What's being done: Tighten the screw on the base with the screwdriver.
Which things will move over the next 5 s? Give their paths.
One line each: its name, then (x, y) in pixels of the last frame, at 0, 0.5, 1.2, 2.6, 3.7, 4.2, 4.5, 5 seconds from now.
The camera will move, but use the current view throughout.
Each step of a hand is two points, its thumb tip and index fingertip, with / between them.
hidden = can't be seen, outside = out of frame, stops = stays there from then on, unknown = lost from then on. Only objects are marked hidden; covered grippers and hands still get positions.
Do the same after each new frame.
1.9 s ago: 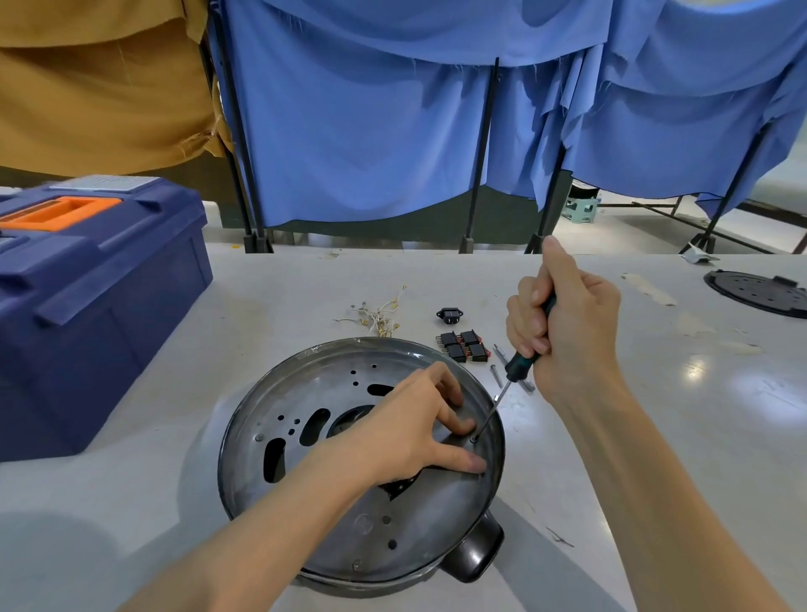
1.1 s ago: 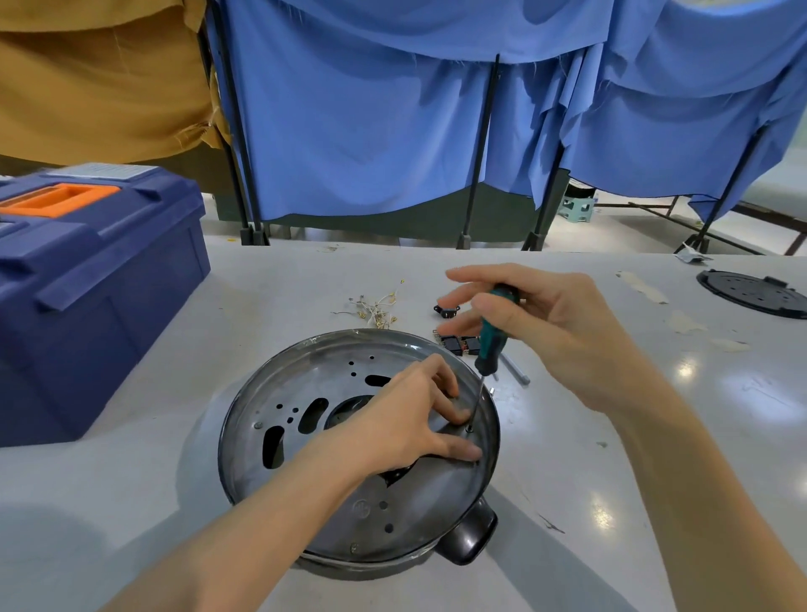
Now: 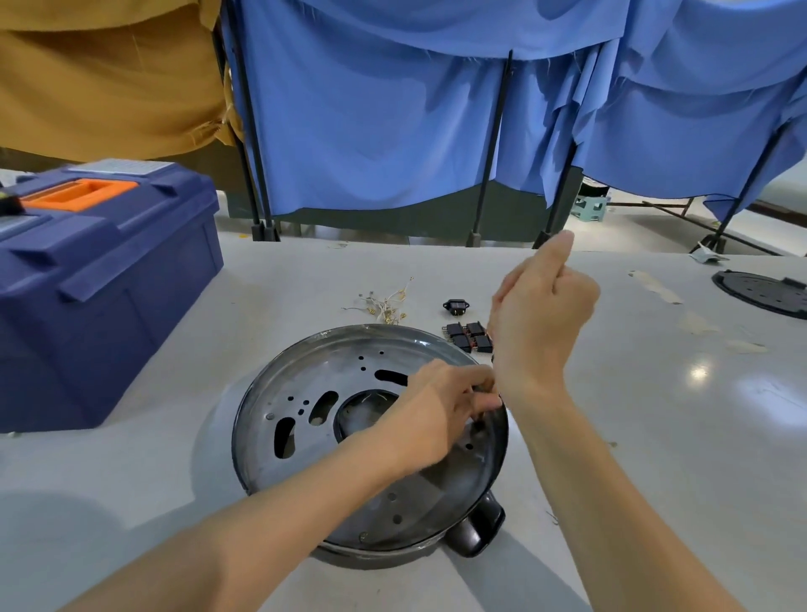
green-handled screwdriver: (488, 349) (487, 348) (500, 347) (500, 349) (503, 350) (494, 392) (498, 346) (499, 352)
left hand: (476, 389)/(478, 408) (486, 395)/(486, 399) (497, 354)/(510, 346) (488, 350)/(508, 362) (501, 355)/(528, 360) (505, 354)/(532, 352) (499, 353)/(519, 352) (494, 346)/(517, 360)
right hand: (550, 238)/(484, 309) (480, 220)/(490, 290) (467, 223)/(515, 295) (468, 228)/(509, 300) (513, 223)/(496, 303) (543, 234)/(497, 303) (487, 219)/(510, 287) (473, 234)/(514, 300)

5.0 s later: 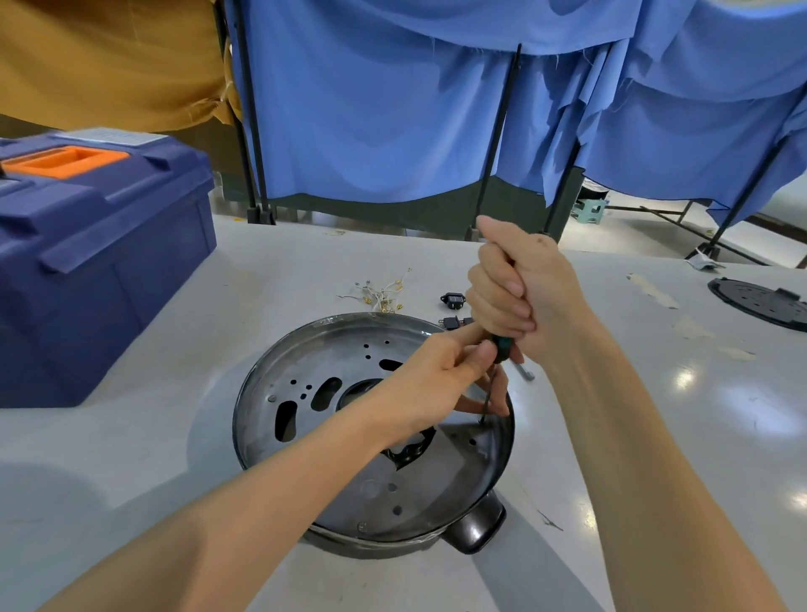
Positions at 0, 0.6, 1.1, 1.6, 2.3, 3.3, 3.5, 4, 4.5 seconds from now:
left hand: (494, 341)/(517, 357) (497, 342)/(516, 354) (500, 353)/(521, 368) (500, 353)/(518, 368) (507, 355)/(522, 345) (504, 353)/(522, 351) (508, 350)/(530, 342) (504, 348)/(523, 352) (506, 348)/(524, 348)
right hand: (480, 224)/(520, 294) (477, 226)/(516, 292) (488, 217)/(535, 292) (480, 220)/(528, 289) (512, 217)/(519, 289) (494, 211)/(524, 285) (541, 215)/(503, 297) (543, 225)/(512, 301) (553, 226)/(521, 298)

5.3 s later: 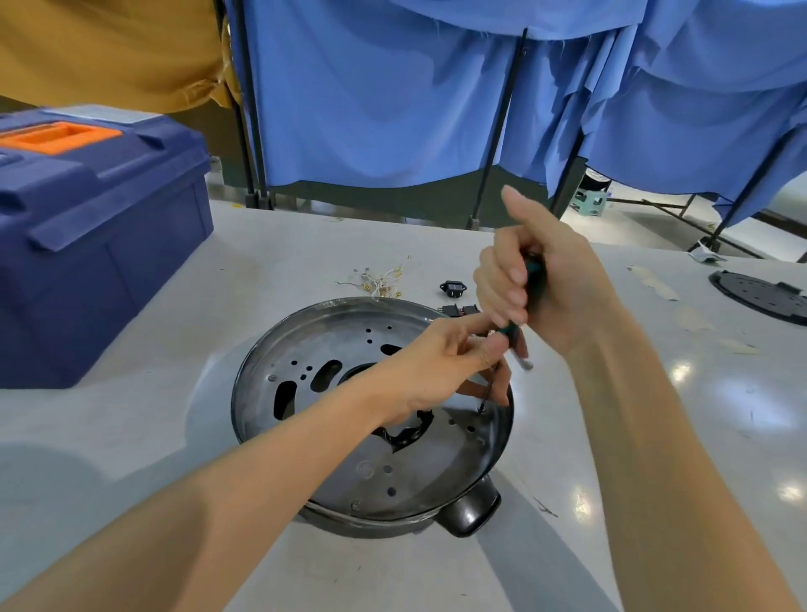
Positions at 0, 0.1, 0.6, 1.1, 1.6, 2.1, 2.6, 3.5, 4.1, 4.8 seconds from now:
green-handled screwdriver: (509, 332) (502, 332) (513, 335) (512, 335) (505, 330) (511, 331) (510, 330) (505, 332) (499, 390) (525, 324)
left hand: (506, 338)/(523, 357) (504, 334)/(522, 348) (508, 334)/(527, 356) (504, 329)/(524, 354) (499, 322)/(518, 352) (505, 325)/(524, 349) (503, 326)/(524, 350) (511, 341)/(534, 328) (511, 340)/(531, 338) (491, 338)/(501, 344)
right hand: (490, 199)/(524, 279) (481, 212)/(527, 281) (495, 212)/(540, 277) (493, 205)/(538, 278) (487, 195)/(520, 268) (507, 210)/(517, 270) (524, 213)/(515, 273) (551, 199)/(512, 281) (564, 206)/(508, 283) (599, 195)/(545, 262)

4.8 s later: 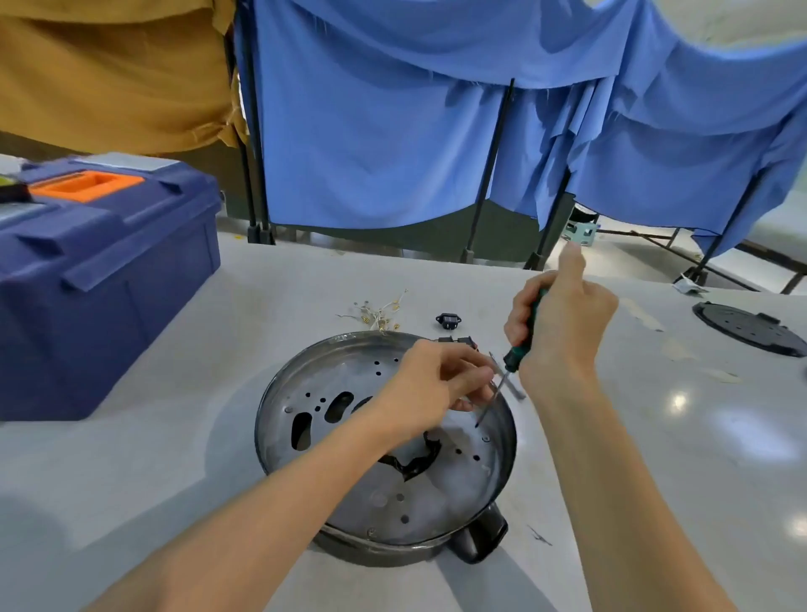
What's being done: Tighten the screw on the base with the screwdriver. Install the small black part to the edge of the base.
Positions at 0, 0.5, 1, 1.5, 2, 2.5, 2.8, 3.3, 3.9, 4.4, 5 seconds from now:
green-handled screwdriver: (513, 358) (521, 388) (527, 412) (519, 393) (516, 396) (472, 361) hidden hidden hidden hidden hidden
round black appliance base: (385, 444) (388, 439) (368, 447) (367, 448) (360, 456) stops
long silver screw: hidden hidden hidden (490, 388) (488, 384) (406, 304) (377, 321) (380, 366) hidden hidden hidden
left hand: (484, 370)/(493, 376) (373, 342)/(368, 313) (337, 337)/(328, 341) (338, 337)/(331, 343) (350, 342)/(341, 346) (408, 307)/(410, 302) (369, 312)/(376, 310) (376, 353)/(383, 355) (385, 348)/(395, 349) (381, 354)/(386, 353) (379, 369)/(376, 370)
right hand: (573, 244)/(528, 303) (475, 380)/(499, 374) (447, 357)/(476, 385) (488, 376)/(502, 380) (498, 375)/(495, 369) (406, 304)/(409, 313) (403, 337)/(414, 338) (416, 364)/(418, 365) (414, 364)/(417, 366) stops

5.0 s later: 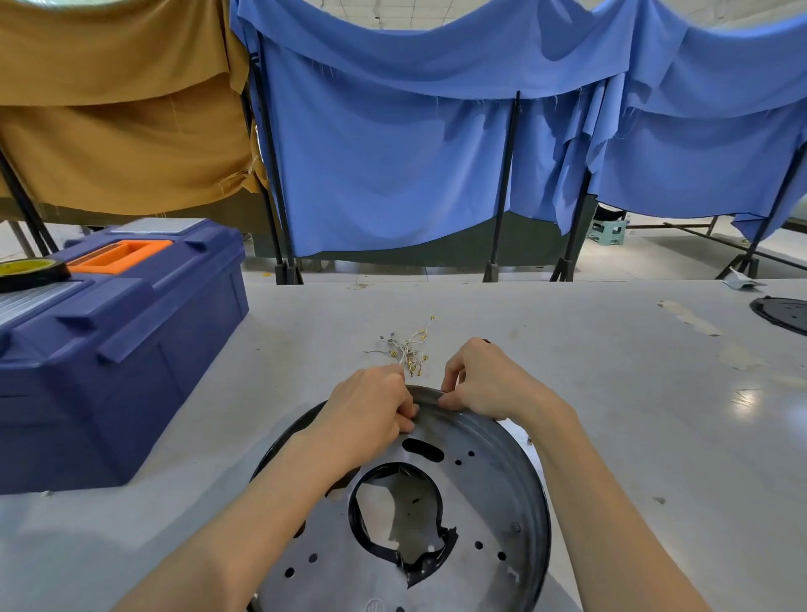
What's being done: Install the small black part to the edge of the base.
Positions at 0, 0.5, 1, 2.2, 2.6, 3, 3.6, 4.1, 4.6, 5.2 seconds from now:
green-handled screwdriver: hidden (525, 438) (534, 428) (538, 439) (535, 437) (532, 436) (527, 433) (525, 442) (537, 443) (524, 473)
round black appliance base: (396, 514) (363, 508) (350, 510) (342, 441) (340, 442) (340, 442) (340, 442) (340, 442) (340, 442) (343, 437)
long silver screw: (529, 436) (529, 436) (529, 436) hidden hidden (527, 425) (457, 384) (441, 384) (449, 384) (453, 409)
left hand: (410, 409)/(407, 410) (416, 415)/(413, 418) (425, 429)/(431, 406) (442, 440)/(450, 433) (438, 447)/(457, 429) (437, 448)/(452, 432) (465, 389)/(468, 382) (437, 373)/(446, 378) (455, 386)/(453, 369) (433, 527)/(447, 425)
right hand: (442, 399)/(449, 402) (463, 403)/(437, 385) (434, 387)/(451, 405) (458, 387)/(454, 384) (536, 420)/(534, 414) (527, 428)/(533, 420) (453, 369)/(464, 372) (446, 387)/(445, 396) (457, 379)/(453, 393) (463, 416)/(462, 428)

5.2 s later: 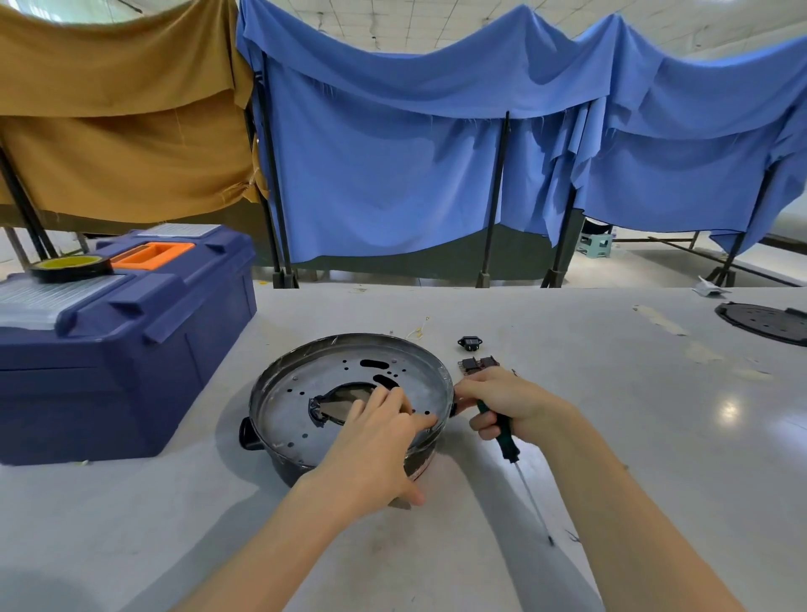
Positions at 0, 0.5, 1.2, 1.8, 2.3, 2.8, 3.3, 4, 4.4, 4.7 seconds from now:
green-handled screwdriver: (507, 444) (488, 421) (487, 413) (499, 409) (508, 413) (492, 388) (485, 389) (472, 393) (473, 397) (479, 394)
round black appliance base: (351, 414) (354, 400) (357, 401) (351, 384) (363, 351) stops
long silver screw: (447, 383) (449, 400) hidden hidden (443, 342) (437, 303) (437, 303) (435, 303) (439, 303) (443, 301)
left hand: (429, 487)/(440, 403) (436, 443)/(442, 361) (402, 501)/(436, 408) (411, 413)/(444, 352) (406, 340)/(404, 264) (401, 321)/(396, 255) (399, 321)/(394, 255) (398, 324)/(396, 256) (392, 323)/(393, 258) (378, 314)/(375, 253)
right hand: (454, 398)/(454, 407) (456, 368)/(467, 362) (459, 368)/(474, 361) (462, 344)/(461, 352) (446, 343)/(443, 360) (442, 306)/(433, 325) (439, 304)/(429, 326) (438, 304)/(426, 325) (442, 306)/(433, 324) (446, 303)/(438, 324)

